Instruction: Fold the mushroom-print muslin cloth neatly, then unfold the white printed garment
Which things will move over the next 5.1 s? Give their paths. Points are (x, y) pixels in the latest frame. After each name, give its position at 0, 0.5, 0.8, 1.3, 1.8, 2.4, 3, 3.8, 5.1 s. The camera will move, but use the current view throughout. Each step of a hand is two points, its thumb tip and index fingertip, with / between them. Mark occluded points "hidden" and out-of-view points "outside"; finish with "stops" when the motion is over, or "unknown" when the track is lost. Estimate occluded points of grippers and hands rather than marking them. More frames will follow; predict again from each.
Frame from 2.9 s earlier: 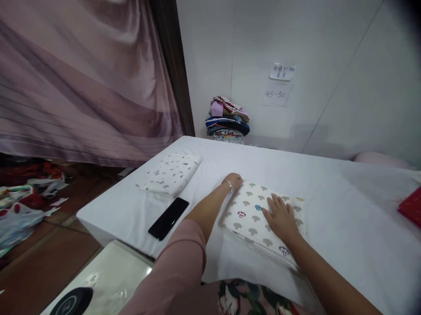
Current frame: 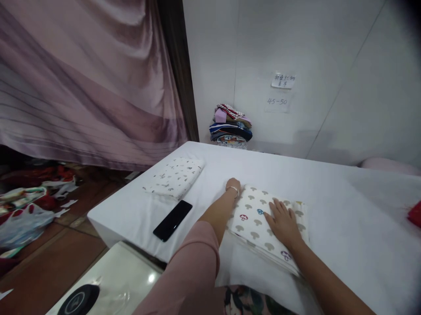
folded mushroom-print muslin cloth: (267, 223) (267, 223) (267, 222) (264, 219) (266, 219) (274, 222) (273, 223) (273, 223) (278, 220)

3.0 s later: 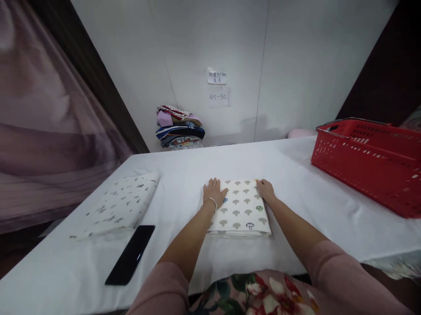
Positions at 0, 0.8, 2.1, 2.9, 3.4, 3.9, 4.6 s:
left hand: (226, 188)/(219, 180) (225, 188)/(217, 180) (217, 194)/(211, 195) (225, 204)/(221, 197) (218, 209)/(209, 195) (232, 213)/(226, 200) (240, 220)/(237, 207)
right hand: (258, 180)/(257, 186) (239, 181)/(241, 170) (260, 194)/(257, 182) (262, 210)/(260, 200) (269, 217)/(266, 207) (246, 214)/(244, 197) (242, 195)/(248, 185)

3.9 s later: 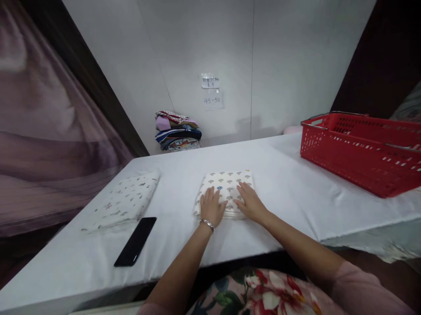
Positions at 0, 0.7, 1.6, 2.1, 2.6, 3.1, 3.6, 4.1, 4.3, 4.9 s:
left hand: (224, 202)/(219, 191) (232, 207)/(230, 197) (203, 221)/(199, 209) (201, 215)/(200, 206) (202, 220)/(203, 206) (216, 215)/(220, 211) (217, 217)/(219, 213) (216, 213)/(219, 212) (216, 217)/(219, 213) (219, 210)/(219, 204)
right hand: (236, 200)/(235, 187) (235, 186)/(240, 178) (250, 209)/(248, 197) (249, 218)/(243, 207) (247, 218)/(242, 208) (235, 214)/(231, 212) (236, 218)/(231, 215) (237, 214)/(232, 214) (237, 219)/(231, 216) (241, 221)/(231, 215)

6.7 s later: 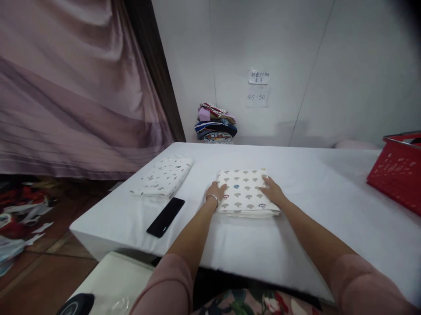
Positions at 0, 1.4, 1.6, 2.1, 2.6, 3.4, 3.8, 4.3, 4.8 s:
folded mushroom-print muslin cloth: (245, 191) (266, 205) (271, 204) (269, 203) (266, 200) (257, 197) stops
right hand: (262, 187)/(264, 178) (281, 192)/(277, 183) (269, 207)/(269, 196) (268, 206)/(268, 195) (278, 194)/(280, 188) (281, 200)/(285, 199) (290, 208)/(286, 198) (292, 223)/(283, 213) (285, 221)/(277, 215)

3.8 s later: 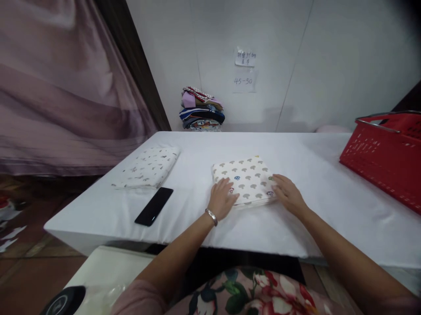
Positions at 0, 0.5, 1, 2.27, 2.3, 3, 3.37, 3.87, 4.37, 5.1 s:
folded mushroom-print muslin cloth: (244, 181) (243, 181) (243, 181) (244, 181) (244, 181) (243, 181) (241, 182) (244, 183) (244, 183) (230, 181)
left hand: (236, 194)/(234, 184) (237, 207)/(240, 202) (243, 205)/(245, 201) (244, 205)/(245, 204) (244, 206)/(246, 204) (245, 198)/(244, 189) (248, 199)/(245, 188) (245, 196)/(242, 184) (221, 175)/(216, 165) (249, 194)/(245, 181)
right hand: (273, 188)/(270, 180) (275, 201)/(267, 193) (269, 200)/(262, 196) (269, 201)/(262, 197) (269, 202)/(262, 197) (267, 199)/(262, 190) (246, 174)/(247, 163) (251, 171)/(255, 163) (257, 170)/(260, 162) (244, 171)/(246, 164)

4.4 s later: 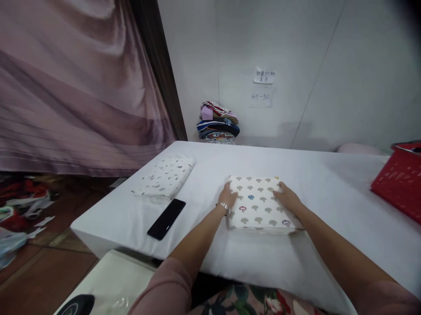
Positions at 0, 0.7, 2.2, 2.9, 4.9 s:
folded mushroom-print muslin cloth: (259, 203) (244, 200) (246, 199) (245, 198) (276, 205)
left hand: (235, 192)/(230, 181) (266, 218)/(261, 202) (214, 206)/(211, 197) (213, 204)/(210, 196) (245, 197)/(243, 196)
right hand: (274, 191)/(277, 182) (260, 190)/(262, 182) (269, 215)/(269, 212) unknown

